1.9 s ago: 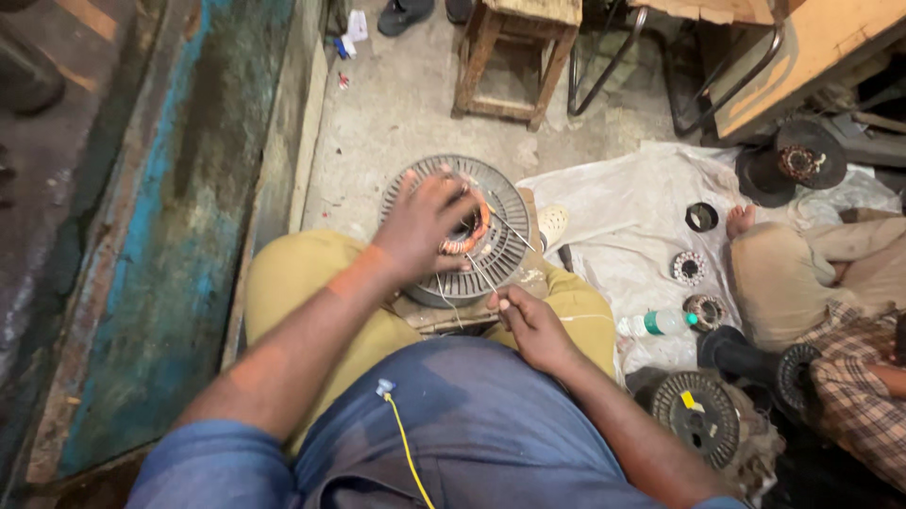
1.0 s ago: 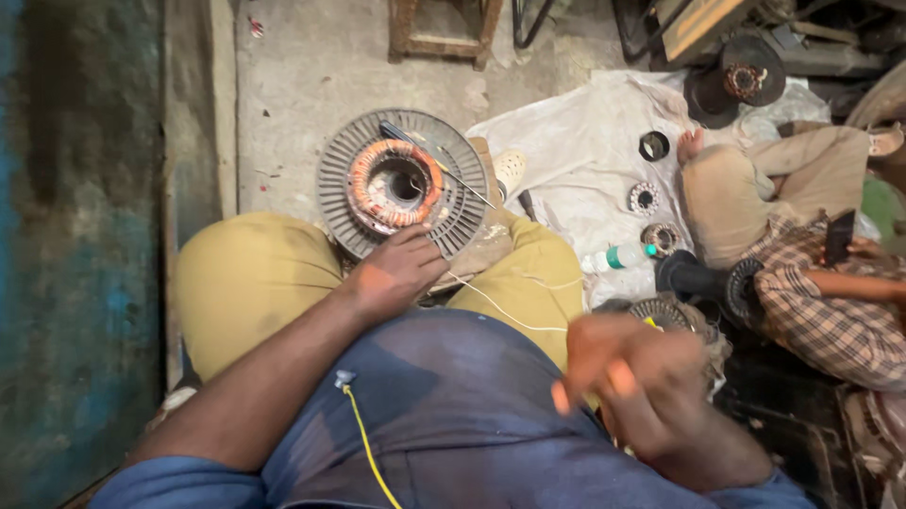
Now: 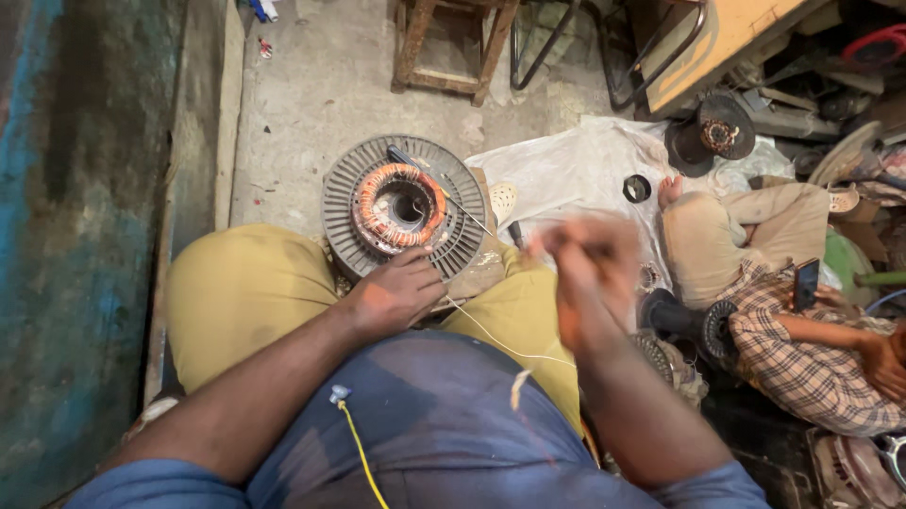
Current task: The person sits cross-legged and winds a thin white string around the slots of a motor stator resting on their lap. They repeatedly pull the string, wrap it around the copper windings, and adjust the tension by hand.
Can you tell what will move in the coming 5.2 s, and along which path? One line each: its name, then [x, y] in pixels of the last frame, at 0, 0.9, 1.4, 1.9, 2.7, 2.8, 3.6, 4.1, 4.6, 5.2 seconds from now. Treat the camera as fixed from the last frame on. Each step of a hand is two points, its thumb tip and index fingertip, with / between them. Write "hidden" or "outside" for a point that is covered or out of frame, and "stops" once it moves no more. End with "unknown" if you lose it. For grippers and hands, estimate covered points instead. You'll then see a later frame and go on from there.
black and yellow screwdriver: [436, 185] [490, 217] [507, 208] [437, 255] [479, 201] [483, 153] [429, 253] [420, 251] [448, 243] [535, 189]
right hand: [564, 225]/[565, 235] [498, 251]/[486, 239] [547, 248]/[536, 229] [499, 275]/[489, 255] [511, 250]/[498, 227] [509, 245]/[498, 213] [486, 273]/[476, 236] [478, 254]/[471, 236] [484, 281]/[477, 260] [531, 309]/[518, 254]

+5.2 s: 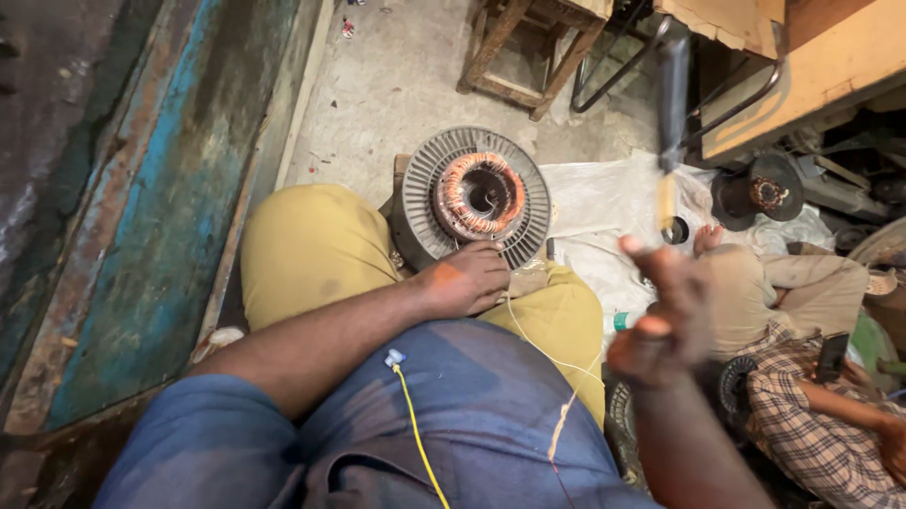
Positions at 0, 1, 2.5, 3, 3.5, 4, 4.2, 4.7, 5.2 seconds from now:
thin white string: [542, 352] [542, 348] [491, 246] [469, 277] [458, 268] [461, 270] [485, 239] [511, 264] [578, 330]
black and yellow screwdriver: [667, 191] [526, 189] stops
left hand: [498, 301]/[501, 287] [496, 297]/[497, 285] [495, 262]/[521, 212] [496, 238]/[499, 138] [490, 234]/[493, 143] [487, 241]/[499, 140] [479, 239]/[512, 141] [484, 275]/[493, 250] [462, 307]/[478, 288]
right hand: [626, 305]/[622, 252] [521, 248]/[523, 219] [493, 259]/[484, 266] [527, 232]/[512, 237] [515, 231]/[501, 240] [514, 245]/[501, 253] [516, 270]/[505, 276] [537, 284]/[525, 282] outside/[622, 449]

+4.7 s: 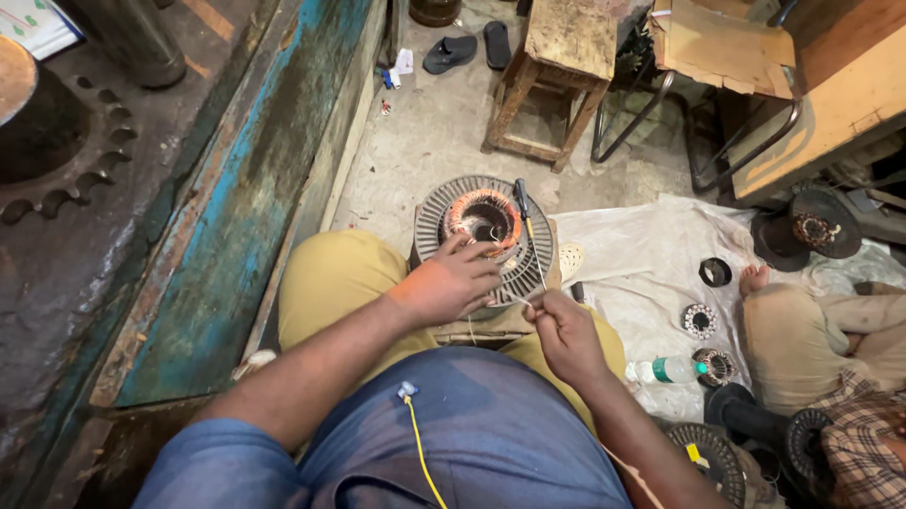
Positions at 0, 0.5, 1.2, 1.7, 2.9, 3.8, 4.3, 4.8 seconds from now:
thin white string: [518, 297] [569, 349] [544, 338] [518, 327] [498, 321] [522, 306] [516, 303] [525, 312]
left hand: [491, 307]/[498, 283] [474, 340]/[489, 321] [465, 302]/[479, 280] [496, 369]/[504, 370] [471, 274]/[469, 266] [507, 303]/[506, 295] [504, 307]/[503, 300] [506, 322]/[508, 297]
right hand: [544, 315]/[532, 313] [652, 507]/[568, 430] outside/[612, 501] [524, 361]/[524, 344] [500, 342]/[513, 340] [520, 341]/[512, 331] [517, 332]/[510, 320] [538, 310]/[538, 303]

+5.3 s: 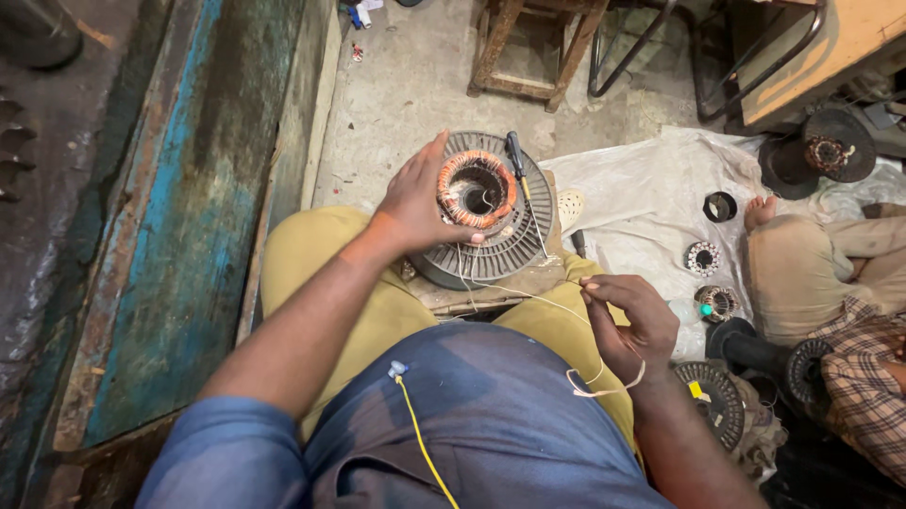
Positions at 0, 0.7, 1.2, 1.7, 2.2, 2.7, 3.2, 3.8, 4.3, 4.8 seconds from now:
copper-wound motor stator: [476, 191] [482, 206] [492, 230] [492, 232] [492, 233] [492, 233] [487, 210] [474, 194] stops
thin white string: [545, 300] [535, 276] [577, 346] [572, 348] [571, 352] [566, 354] [554, 294] [551, 255] [534, 296] [530, 294]
left hand: [477, 239]/[440, 130] [474, 259]/[470, 161] [472, 289]/[498, 216] [476, 288]/[502, 225] [477, 288]/[503, 224] [472, 287]/[500, 222] [475, 262]/[496, 168] [472, 228]/[464, 157] [491, 279]/[477, 262] [512, 258]/[502, 260]
right hand: [588, 290]/[595, 288] [562, 280]/[571, 283] [529, 273]/[534, 274] [518, 276]/[521, 277] [515, 278]/[518, 280] [511, 291]/[511, 289] [501, 245]/[504, 237] [493, 215]/[490, 211] [485, 212]/[482, 206] [480, 212]/[477, 207]

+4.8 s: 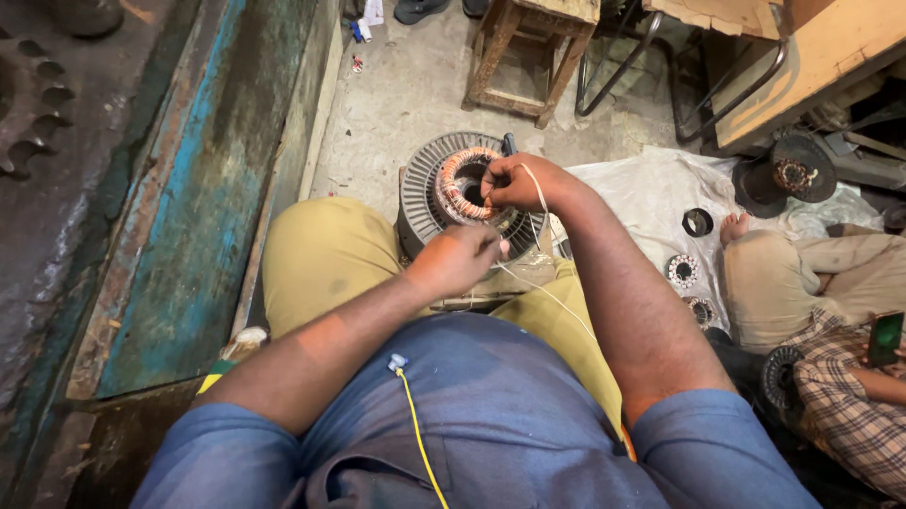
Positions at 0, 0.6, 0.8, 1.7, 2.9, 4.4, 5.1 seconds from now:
thin white string: [524, 280] [454, 287] [473, 278] [503, 294] [482, 263] [541, 259] [563, 290]
left hand: [508, 245]/[497, 248] [426, 246]/[419, 253] [433, 226]/[428, 211] [491, 199]/[492, 175] [487, 205]/[483, 198] [500, 157]/[519, 153] [475, 175]/[517, 149]
right hand: [478, 201]/[475, 197] [482, 202]/[479, 197] [480, 201]/[477, 197] [491, 202]/[487, 189] [486, 235]/[490, 222] [607, 342]/[610, 340] [822, 495]/[838, 487]

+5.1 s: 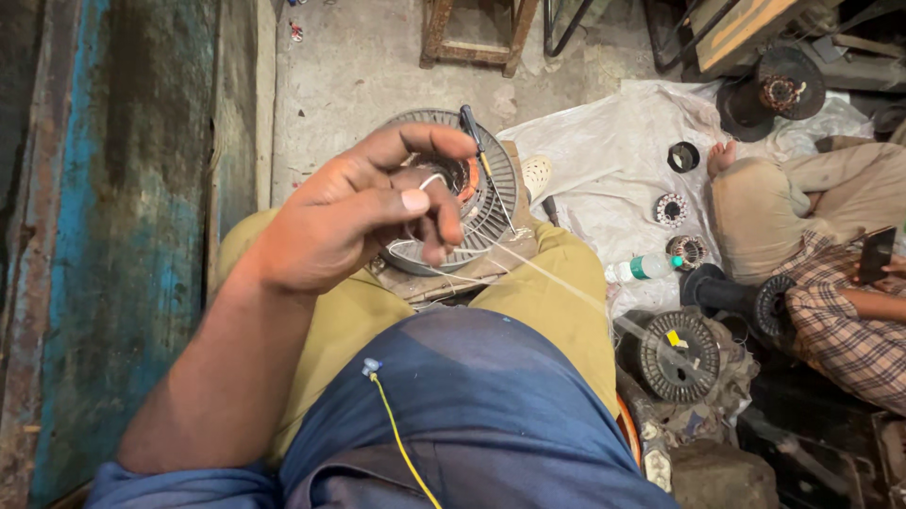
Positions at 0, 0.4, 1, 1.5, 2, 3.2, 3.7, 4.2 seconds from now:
thin white string: [545, 273] [533, 291] [523, 253] [527, 276] [496, 250] [456, 213] stops
left hand: [416, 201]/[463, 157] [410, 249]/[452, 214] [387, 258]/[425, 213] [436, 276]/[467, 235] [456, 276]/[489, 220] [423, 122]/[394, 56] [441, 223]/[437, 196] [439, 220]/[438, 197]
right hand: [817, 431]/[832, 420] [604, 304]/[610, 283] [642, 313]/[642, 299] [583, 295]/[593, 263] [502, 254]/[504, 247] [455, 192]/[458, 182] [456, 197]/[460, 194] [450, 184]/[458, 182]

